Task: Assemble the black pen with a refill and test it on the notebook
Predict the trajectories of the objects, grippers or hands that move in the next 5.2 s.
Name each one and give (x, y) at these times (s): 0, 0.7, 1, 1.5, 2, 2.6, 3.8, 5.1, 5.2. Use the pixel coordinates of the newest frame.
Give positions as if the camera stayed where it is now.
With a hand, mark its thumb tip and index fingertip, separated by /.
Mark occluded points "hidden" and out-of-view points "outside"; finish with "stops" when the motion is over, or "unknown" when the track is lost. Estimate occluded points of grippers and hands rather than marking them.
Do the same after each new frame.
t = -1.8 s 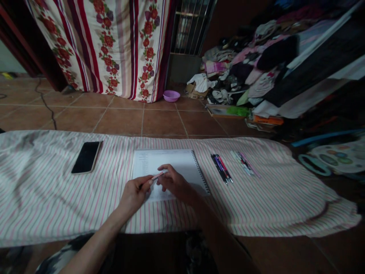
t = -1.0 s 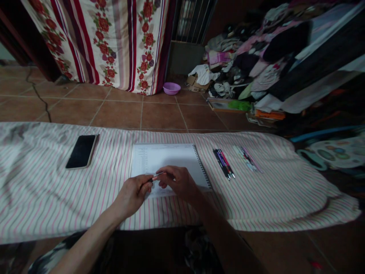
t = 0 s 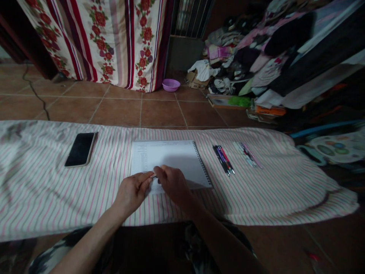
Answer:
black pen body: (151, 178) (150, 181) (150, 180) (149, 180) (145, 179) (146, 181) (144, 181) (144, 183) (143, 184)
left hand: (151, 179)/(155, 173) (151, 182)/(156, 179) (151, 181)/(155, 181) (152, 181)/(153, 187) (150, 179)/(149, 189) (150, 183)/(152, 187) (149, 182)/(151, 182) (148, 184)/(149, 189) (149, 184)/(150, 189)
right hand: (155, 168)/(155, 174) (153, 175)/(153, 180) (152, 172)/(156, 182) (156, 174)/(154, 177) (152, 176)/(149, 169) (151, 177)/(151, 176) (154, 175)/(154, 178) (151, 176)/(150, 180) (151, 176)/(151, 181)

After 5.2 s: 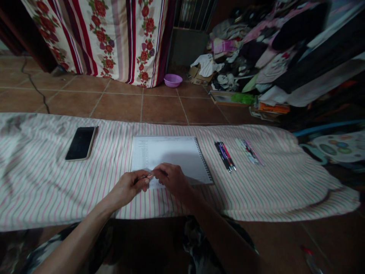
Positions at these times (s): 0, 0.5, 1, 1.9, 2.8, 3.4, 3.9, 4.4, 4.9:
black pen body: (145, 178) (145, 177) (145, 176) (146, 172) (147, 173) (146, 173) (130, 172) (106, 173) (109, 169)
rose-gold pen barrel: (151, 174) (154, 171) (157, 167) (153, 160) (155, 161) (155, 163) (146, 167) (118, 191) (118, 191)
left hand: (150, 179)/(151, 184) (150, 177)/(150, 183) (149, 179)/(152, 180) (148, 172)/(152, 177) (150, 172)/(153, 176) (149, 173)/(152, 177) (137, 175)/(141, 174) (109, 181)/(121, 182) (112, 177)/(121, 171)
right hand: (153, 171)/(153, 176) (152, 170)/(150, 168) (154, 168)/(152, 161) (152, 164)/(151, 158) (152, 163)/(150, 162) (150, 166)/(151, 167) (152, 164)/(149, 160) (144, 166)/(142, 168) (135, 181)/(132, 180)

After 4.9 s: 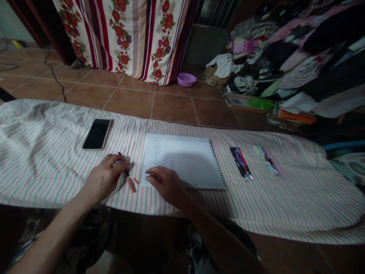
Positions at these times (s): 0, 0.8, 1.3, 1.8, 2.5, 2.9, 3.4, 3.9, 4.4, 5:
left hand: (126, 171)/(134, 166) (135, 179)/(136, 170) (137, 178)/(127, 161) (134, 174)/(121, 162) (129, 178)/(114, 172) (123, 179)/(116, 171) (124, 172)/(117, 167) (125, 170)/(117, 167) (120, 169)/(116, 168) (122, 172)/(111, 167)
right hand: (147, 178)/(145, 175) (150, 178)/(146, 177) (150, 178)/(147, 176) (158, 178)/(154, 178) (157, 177)/(153, 178) (149, 175)/(145, 177) (150, 173)/(147, 176) stops

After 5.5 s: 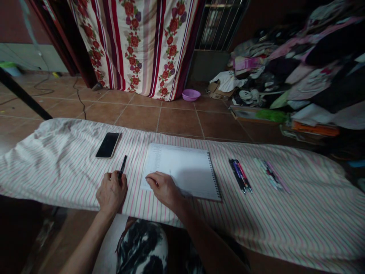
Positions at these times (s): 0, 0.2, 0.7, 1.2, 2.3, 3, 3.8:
left hand: (124, 174)/(119, 174) (122, 175)/(119, 174) (120, 185)/(113, 180) (117, 184)/(114, 185) (121, 170)/(118, 172) (123, 171)/(119, 172) (124, 172)/(119, 175)

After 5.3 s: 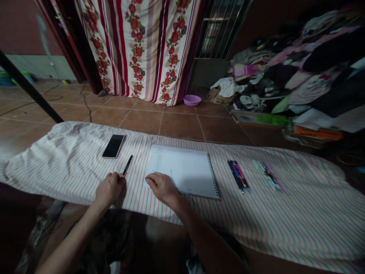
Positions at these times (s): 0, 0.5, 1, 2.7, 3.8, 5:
left hand: (122, 179)/(118, 180) (124, 175)/(119, 178) (125, 172)/(118, 175) (128, 169)/(126, 167) (126, 168)/(127, 167) (133, 171)/(134, 169)
right hand: (148, 180)/(145, 183) (146, 179)/(143, 182) (146, 179)/(144, 182) (146, 180)/(144, 183) (144, 180)/(140, 183) (137, 179)/(134, 177)

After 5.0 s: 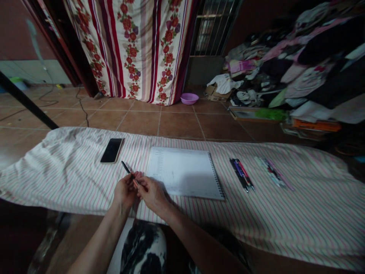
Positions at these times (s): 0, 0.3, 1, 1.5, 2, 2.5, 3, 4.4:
black pen body: (127, 170) (126, 170) (129, 175) (129, 175) (128, 177) (127, 175) (128, 175) (128, 181)
rose-gold pen barrel: (137, 183) (143, 180) stops
left hand: (133, 176)/(135, 174) (132, 176)/(131, 175) (137, 180)/(137, 178) (138, 180)/(137, 179) (139, 180)/(137, 179) (139, 180)/(138, 179) (140, 179)/(139, 179) (135, 182)/(136, 182)
right hand: (138, 185)/(135, 183) (142, 183)/(141, 180) (148, 178)/(145, 177) (148, 178)/(145, 184) (147, 181)/(145, 181) (148, 178)/(146, 182) (149, 178)/(146, 186) (144, 187)/(144, 177)

